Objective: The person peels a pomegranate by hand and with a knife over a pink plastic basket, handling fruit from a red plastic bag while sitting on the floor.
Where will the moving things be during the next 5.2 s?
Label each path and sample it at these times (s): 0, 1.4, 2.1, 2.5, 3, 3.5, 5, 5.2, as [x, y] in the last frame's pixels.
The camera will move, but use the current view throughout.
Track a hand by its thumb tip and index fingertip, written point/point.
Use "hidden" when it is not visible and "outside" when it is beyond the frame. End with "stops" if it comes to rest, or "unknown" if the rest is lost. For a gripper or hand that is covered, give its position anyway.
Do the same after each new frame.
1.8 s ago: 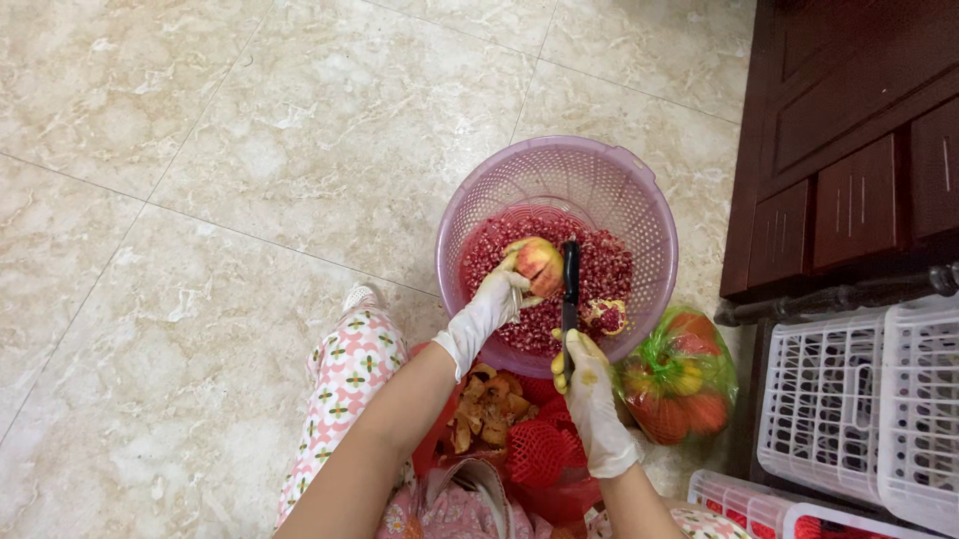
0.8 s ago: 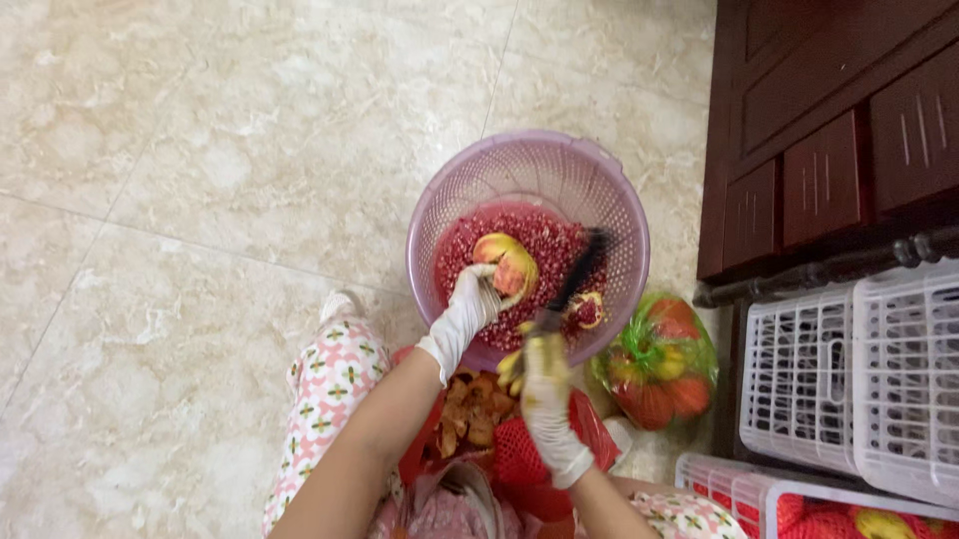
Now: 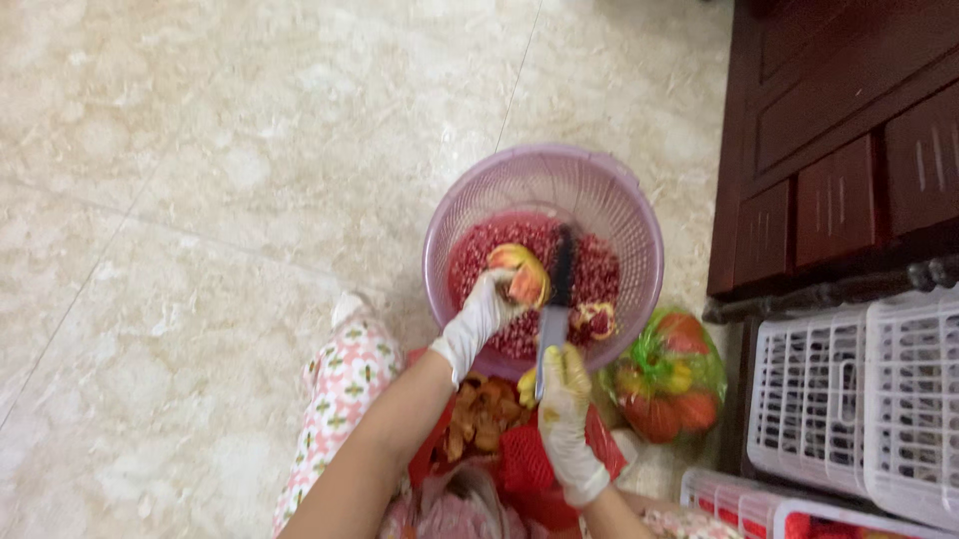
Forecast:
black-handled knife: [556, 307] [560, 298] [542, 316] [541, 326] [555, 326] [548, 323] [523, 333] [590, 329]
left hand: [511, 274]/[522, 267] [504, 274]/[522, 265] [519, 264]/[532, 263] [508, 263]/[521, 262] [525, 269]/[543, 266] [511, 269]/[530, 263] stops
right hand: [553, 351]/[540, 350] [562, 346]/[546, 343] [544, 350]/[525, 356] [545, 359]/[529, 361] [522, 338]/[508, 346] [542, 340]/[526, 347] [533, 362]/[518, 365] [544, 359]/[530, 355]

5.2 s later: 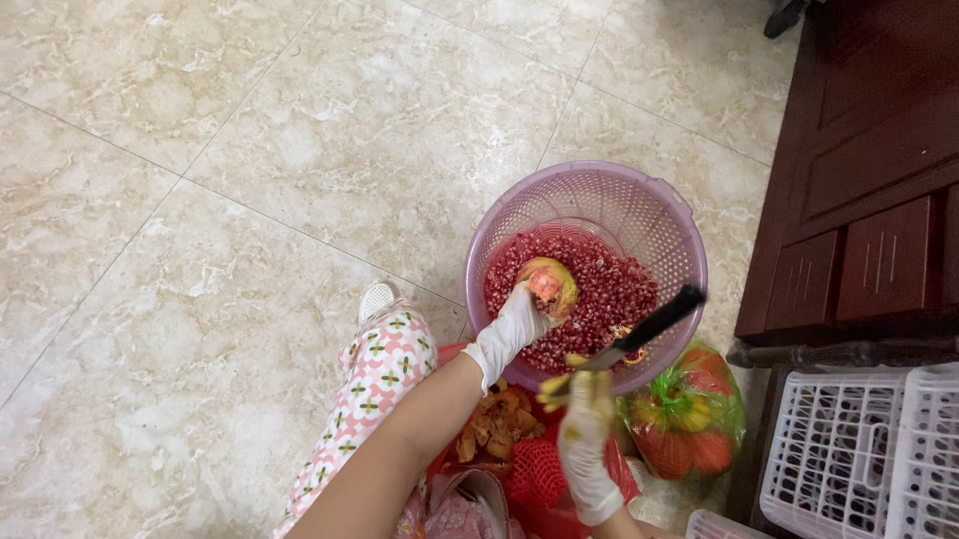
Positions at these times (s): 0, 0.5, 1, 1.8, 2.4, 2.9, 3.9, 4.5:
red-yellow pomegranate half: [548, 286] [556, 287] [549, 289] [554, 294] [571, 296] [595, 327] [570, 308] [566, 299]
black-handled knife: [622, 347] [596, 329] [576, 334] [581, 339] [657, 375] [650, 354] [674, 352] [619, 374]
left hand: [541, 277]/[560, 276] [552, 277]/[568, 279] [546, 275]/[566, 281] [556, 288]/[568, 287] [580, 302]/[588, 295] [589, 333]/[602, 313] [561, 314]/[557, 296] [555, 296]/[552, 278]
right hand: [572, 370]/[557, 365] [589, 369]/[573, 361] [580, 368]/[566, 364] [586, 367]/[575, 369] [607, 356]/[616, 347] [610, 344]/[599, 322] [626, 334]/[627, 314] [579, 346]/[583, 334]

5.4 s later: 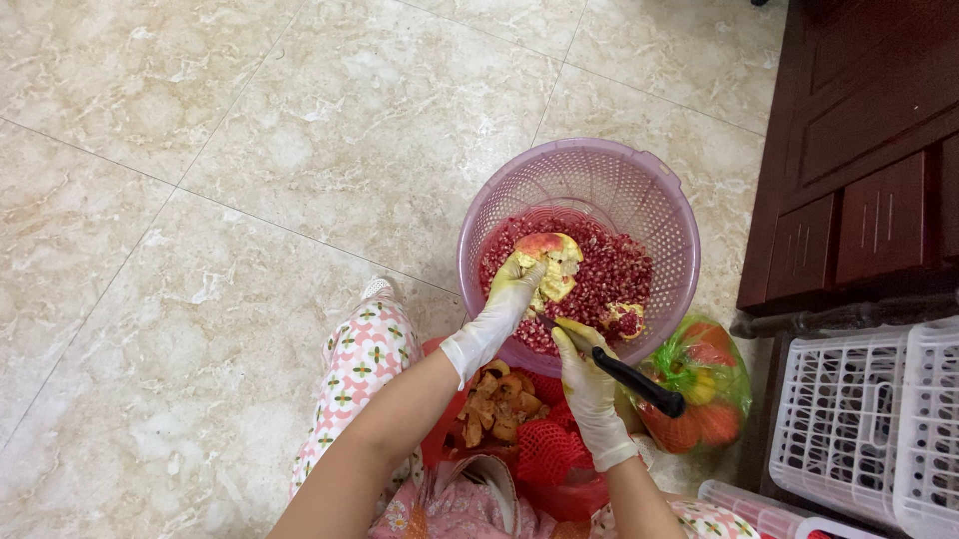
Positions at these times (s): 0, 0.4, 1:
black-handled knife: [605, 362] [623, 346] [643, 352]
right hand: [557, 334]/[563, 322] [570, 324]/[576, 316] [588, 322]/[596, 313]

